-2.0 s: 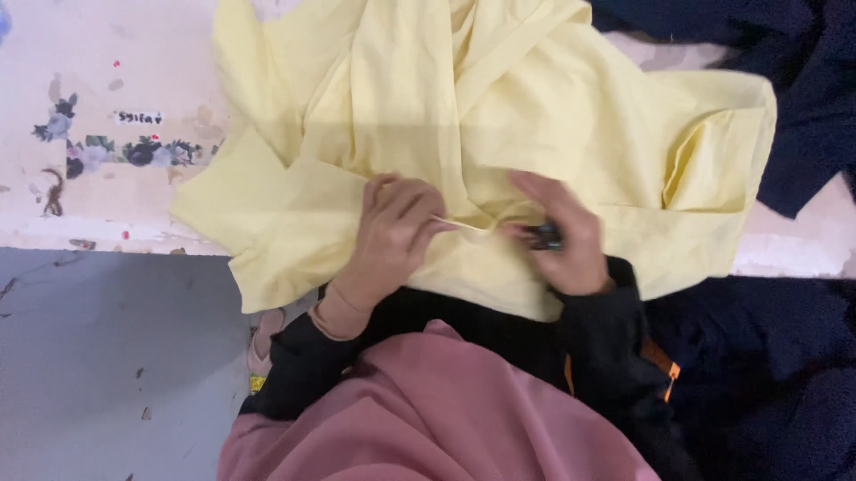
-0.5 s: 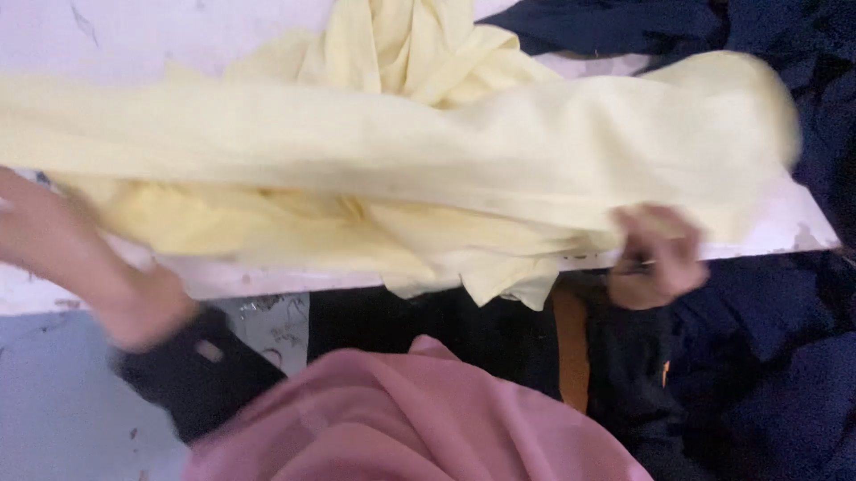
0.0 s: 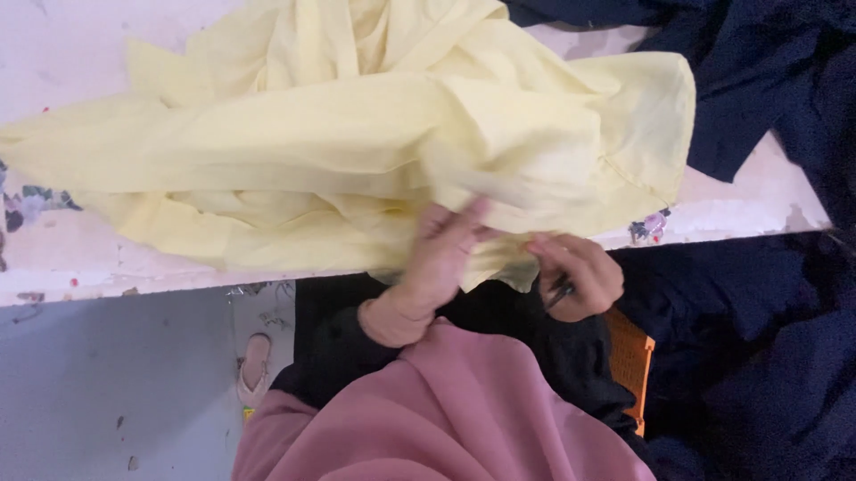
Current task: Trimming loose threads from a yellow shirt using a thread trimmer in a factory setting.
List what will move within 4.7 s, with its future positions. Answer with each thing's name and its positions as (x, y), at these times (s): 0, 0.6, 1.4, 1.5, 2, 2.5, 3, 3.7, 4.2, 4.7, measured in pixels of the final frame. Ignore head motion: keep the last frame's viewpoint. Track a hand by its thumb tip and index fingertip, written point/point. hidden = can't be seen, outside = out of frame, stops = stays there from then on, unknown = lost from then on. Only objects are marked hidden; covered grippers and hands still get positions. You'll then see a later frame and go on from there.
black and teal thread trimmer: (560, 290) (643, 266) (639, 283) (646, 302) (600, 273) (531, 279) (552, 272) (601, 291) (558, 310) (542, 280)
left hand: (490, 201)/(497, 209) (390, 208)/(372, 174) (470, 252)/(473, 265) (475, 235)/(485, 239) (461, 239)/(478, 206) (441, 255)/(459, 225) (437, 245)/(448, 256) (511, 282)/(498, 225) (508, 272)/(508, 273) (492, 268)/(493, 276)
right hand: (547, 242)/(534, 240) (623, 239)/(604, 251) (600, 261)/(607, 270) (609, 288)/(607, 291) (568, 278)/(608, 244) (510, 288)/(521, 269) (516, 256)/(518, 255) (569, 281)/(554, 298) (522, 255)/(521, 263) (526, 285)/(540, 248)

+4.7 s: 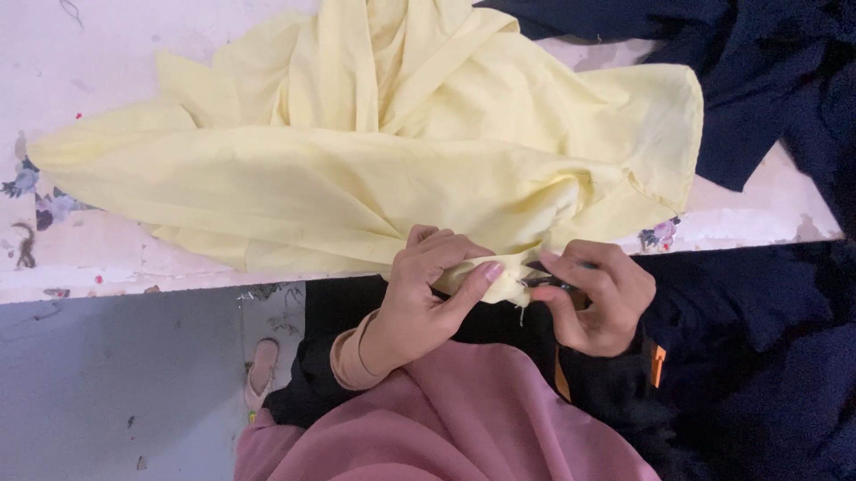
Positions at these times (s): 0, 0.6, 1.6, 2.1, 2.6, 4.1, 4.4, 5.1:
yellow shirt: (399, 147) (398, 149) (421, 148) (416, 151) (418, 154) (402, 158) stops
black and teal thread trimmer: (548, 278) (596, 280) (590, 282) (565, 241) (520, 296) (566, 276) (542, 264) (507, 276)
left hand: (500, 264)/(500, 272) (499, 270)/(498, 277) (469, 259)/(472, 268) (417, 259)/(427, 290) (434, 268)/(446, 298) (481, 304)/(478, 245) (470, 279)/(473, 290) (467, 284)/(474, 290)
right hand: (533, 282)/(547, 247) (582, 307)/(578, 261) (555, 302)/(557, 258) (557, 225)/(569, 225) (499, 303)/(492, 278) (528, 260)/(519, 279) (500, 266)/(522, 225) (488, 279)/(494, 265)

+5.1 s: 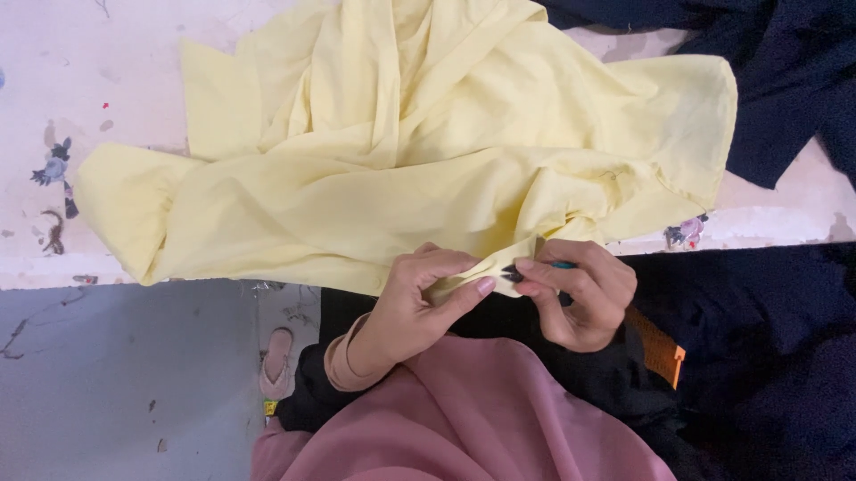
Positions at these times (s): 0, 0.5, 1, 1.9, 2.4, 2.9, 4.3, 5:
black and teal thread trimmer: (531, 273) (621, 284) (525, 269) (576, 256) (561, 256) (516, 264) (520, 302) (494, 286)
left hand: (491, 280)/(498, 286) (439, 253)/(448, 256) (438, 268)/(436, 305) (445, 252)/(440, 256) (472, 256)/(475, 272) (470, 252)/(477, 271) (413, 286)/(424, 304) (428, 292)/(436, 306)
right hand: (511, 275)/(518, 261) (580, 246)/(574, 257) (497, 280)/(516, 255) (545, 235)/(538, 271) (517, 239)/(526, 246) (495, 268)/(493, 250) (467, 318)/(462, 259) (471, 289)/(472, 263)

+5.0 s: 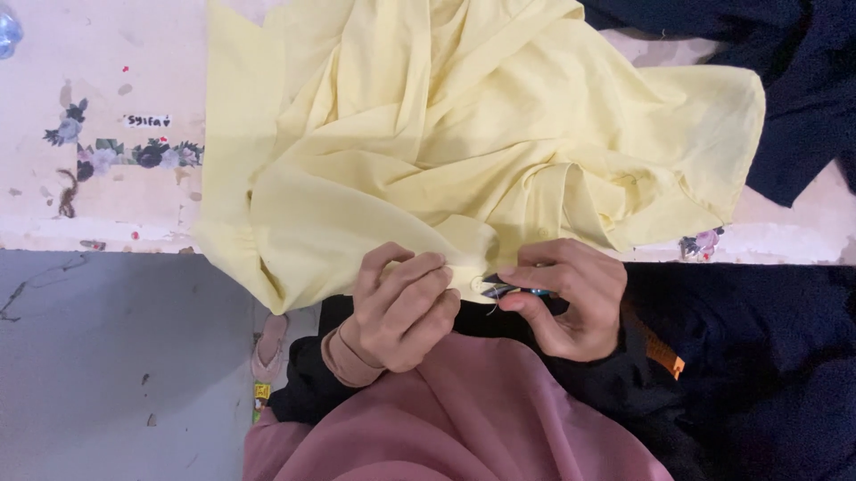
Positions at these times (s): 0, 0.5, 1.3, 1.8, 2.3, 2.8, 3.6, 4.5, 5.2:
black and teal thread trimmer: (516, 287) (553, 271) (532, 276) (550, 272) (499, 281) (479, 283) (559, 253) (589, 247) (598, 237)
left hand: (449, 288)/(454, 303) (460, 258)/(468, 262) (467, 270)/(474, 282) (415, 260)/(433, 269) (436, 299)/(435, 307) (426, 294)/(429, 302) (446, 269)/(454, 293) (402, 249)/(400, 229) (424, 265)/(430, 276)
right hand: (493, 288)/(495, 263) (498, 270)/(507, 277) (510, 281)/(512, 253) (514, 238)/(520, 242) (466, 317)/(486, 251) (456, 297)/(452, 277) (516, 242)/(522, 266) (530, 237)/(536, 240) (555, 204)/(558, 220)

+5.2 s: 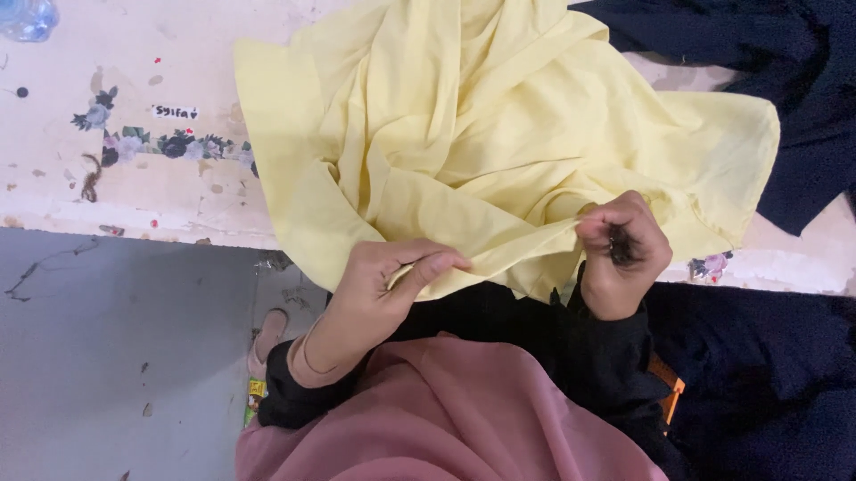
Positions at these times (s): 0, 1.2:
black and teal thread trimmer: (619, 244) (551, 284)
left hand: (453, 260)/(457, 271) (478, 310)/(462, 289)
right hand: (579, 211)/(580, 226) (523, 250)/(519, 246)

